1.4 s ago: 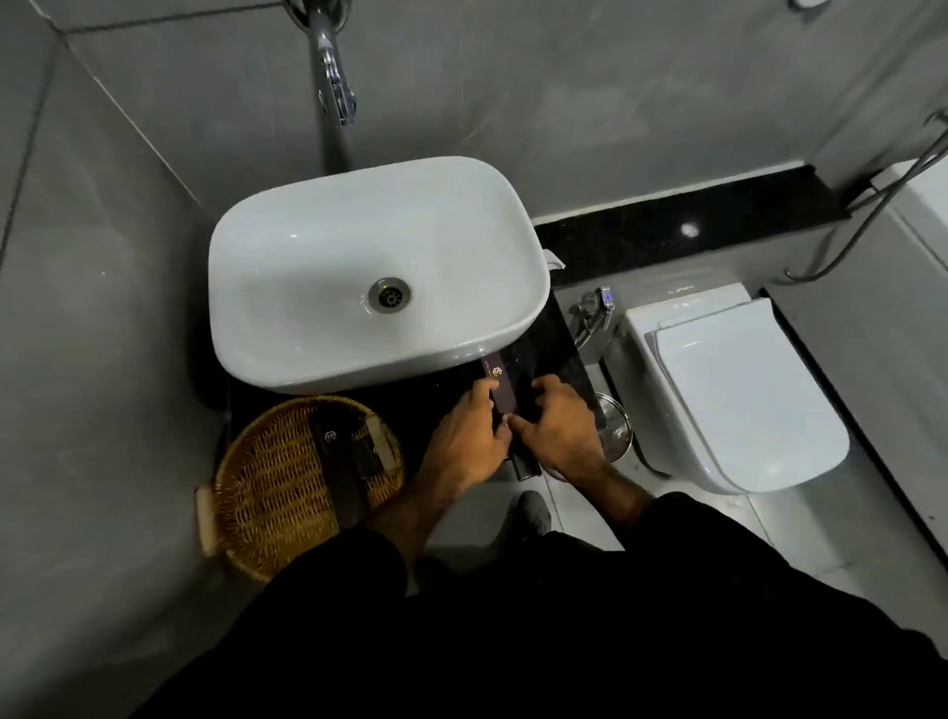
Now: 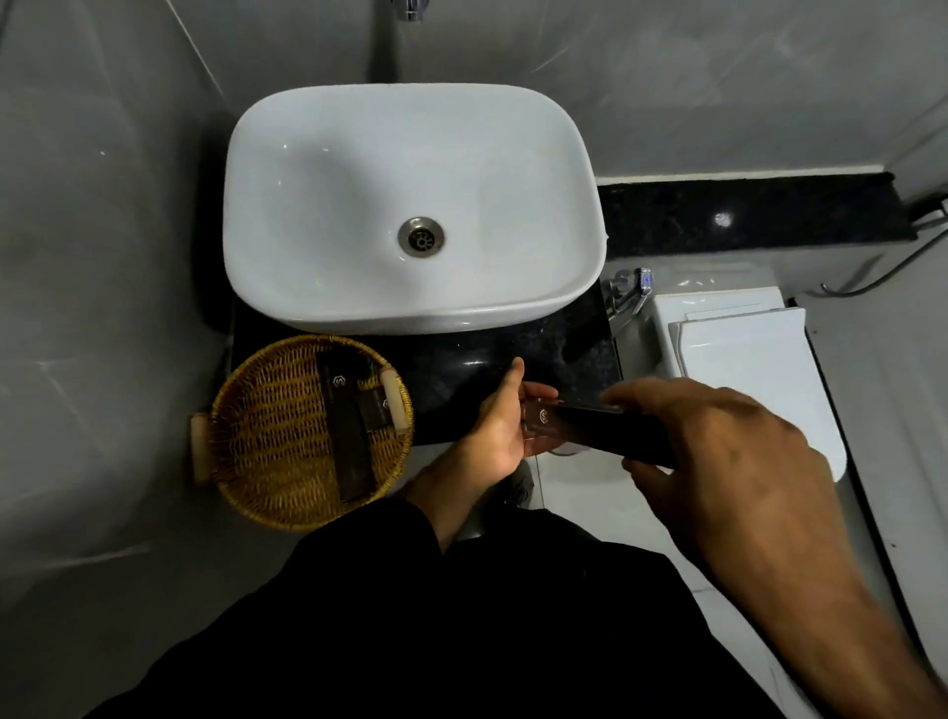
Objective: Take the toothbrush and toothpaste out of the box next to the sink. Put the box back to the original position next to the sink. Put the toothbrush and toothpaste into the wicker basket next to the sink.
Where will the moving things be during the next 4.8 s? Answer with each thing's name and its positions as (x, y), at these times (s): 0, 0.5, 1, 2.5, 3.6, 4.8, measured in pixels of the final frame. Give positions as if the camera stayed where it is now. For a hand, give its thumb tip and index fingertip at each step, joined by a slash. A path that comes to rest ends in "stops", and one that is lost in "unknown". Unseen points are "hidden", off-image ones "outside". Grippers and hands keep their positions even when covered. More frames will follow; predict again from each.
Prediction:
long dark brown box: (604, 428) (633, 406) (736, 376) hidden hidden hidden
white and blue toothbrush: hidden hidden hidden (518, 415) (347, 455) (301, 439)
small red and blue toothpaste tube: hidden (524, 414) (506, 420) (502, 419) (275, 456) (286, 440)
left hand: (521, 361)/(555, 395) (520, 371)/(524, 397) (515, 374)/(515, 387) (487, 305)/(516, 329) (272, 447)/(275, 443) (279, 445)/(279, 445)
right hand: (635, 489)/(607, 412) (646, 458)/(642, 371) (842, 483)/(807, 379) (503, 420)/(496, 436) (353, 461)/(339, 481) (300, 430)/(312, 427)

